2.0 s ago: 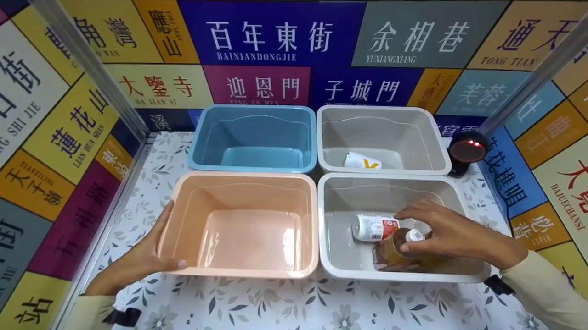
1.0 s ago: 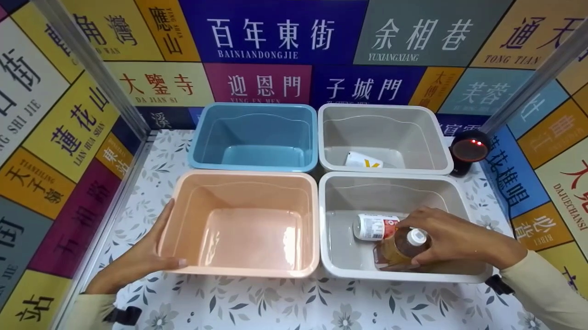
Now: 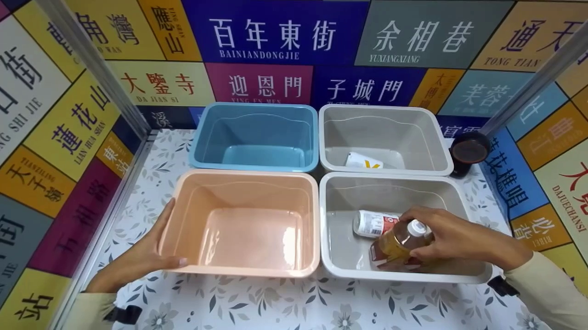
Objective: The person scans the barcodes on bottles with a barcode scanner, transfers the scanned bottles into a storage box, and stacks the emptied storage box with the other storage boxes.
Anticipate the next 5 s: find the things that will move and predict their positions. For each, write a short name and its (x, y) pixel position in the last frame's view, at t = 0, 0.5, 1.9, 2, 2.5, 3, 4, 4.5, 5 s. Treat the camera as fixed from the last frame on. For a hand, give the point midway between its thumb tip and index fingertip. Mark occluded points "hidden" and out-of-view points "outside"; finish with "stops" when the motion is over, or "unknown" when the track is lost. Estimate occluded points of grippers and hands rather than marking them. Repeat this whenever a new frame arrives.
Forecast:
amber tea bottle with white cap: (396, 243) (401, 240) (412, 226) (414, 224) (424, 211) (437, 200) (460, 185) (470, 180) (480, 175)
right hand: (409, 235) (412, 229) (430, 213) (431, 211) (442, 200) (457, 190) (481, 175) (491, 168) (507, 162)

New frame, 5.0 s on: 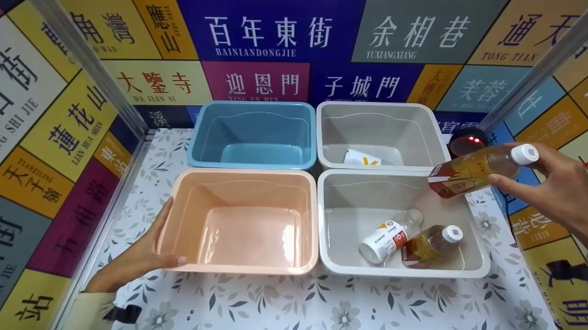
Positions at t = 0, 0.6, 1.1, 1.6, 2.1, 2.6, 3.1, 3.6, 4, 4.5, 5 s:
amber tea bottle with white cap: (478, 171) (490, 167) (497, 166) (503, 164) (506, 165) (501, 169) (496, 173) (495, 176) (495, 180) stops
right hand: (504, 157) (517, 152) (525, 151) (531, 148) (534, 148) (528, 152) (522, 159) (521, 162) (518, 168) (520, 172) (517, 174)

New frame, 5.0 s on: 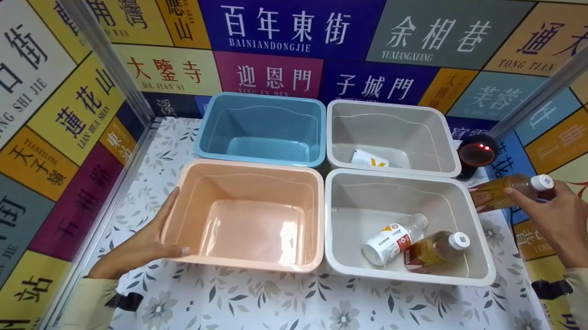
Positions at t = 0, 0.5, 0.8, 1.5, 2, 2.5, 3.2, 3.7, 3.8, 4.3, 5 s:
amber tea bottle with white cap: (505, 192) (505, 189) (506, 186) (513, 183) (516, 182) (519, 180) (524, 179) (523, 179) (524, 179) (527, 179) (527, 175)
right hand: (527, 184) (533, 181) (534, 179) (541, 173) (543, 171) (547, 168) (555, 168) (556, 168) (556, 168) (560, 169) (560, 165)

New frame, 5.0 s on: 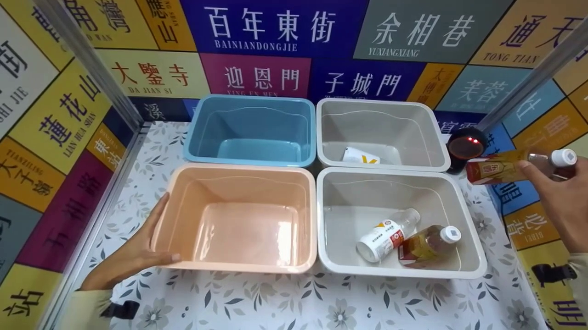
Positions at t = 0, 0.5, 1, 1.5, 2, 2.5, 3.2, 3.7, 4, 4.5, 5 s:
amber tea bottle with white cap: (514, 167) (513, 164) (508, 157) (502, 153) (493, 149) (479, 145) (466, 142) (451, 140) (445, 139) (435, 138) (423, 137)
right hand: (546, 156) (543, 151) (540, 144) (536, 141) (522, 138) (507, 136) (491, 131) (475, 130) (469, 128) (458, 128) (444, 126)

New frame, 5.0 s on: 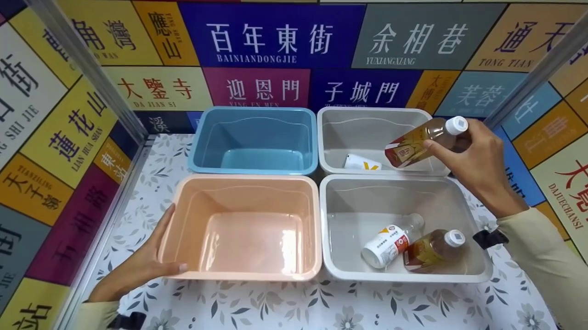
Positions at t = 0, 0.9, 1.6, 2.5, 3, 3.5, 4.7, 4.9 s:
amber tea bottle with white cap: (423, 143) (405, 141) (389, 137) (371, 136) (360, 138) (348, 139) (325, 139) (322, 139)
right hand: (443, 131) (424, 129) (406, 124) (388, 124) (377, 125) (364, 127) (340, 125) (337, 124)

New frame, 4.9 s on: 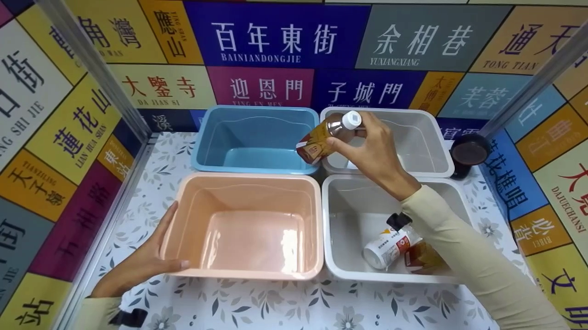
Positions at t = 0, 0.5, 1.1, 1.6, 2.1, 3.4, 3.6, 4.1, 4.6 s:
amber tea bottle with white cap: (325, 138) (315, 140) (308, 146) (303, 148) (300, 149) (298, 150) (297, 149) (294, 151) (295, 157)
right hand: (341, 124) (330, 129) (321, 136) (316, 137) (312, 138) (304, 141) (303, 140) (297, 141) (293, 141)

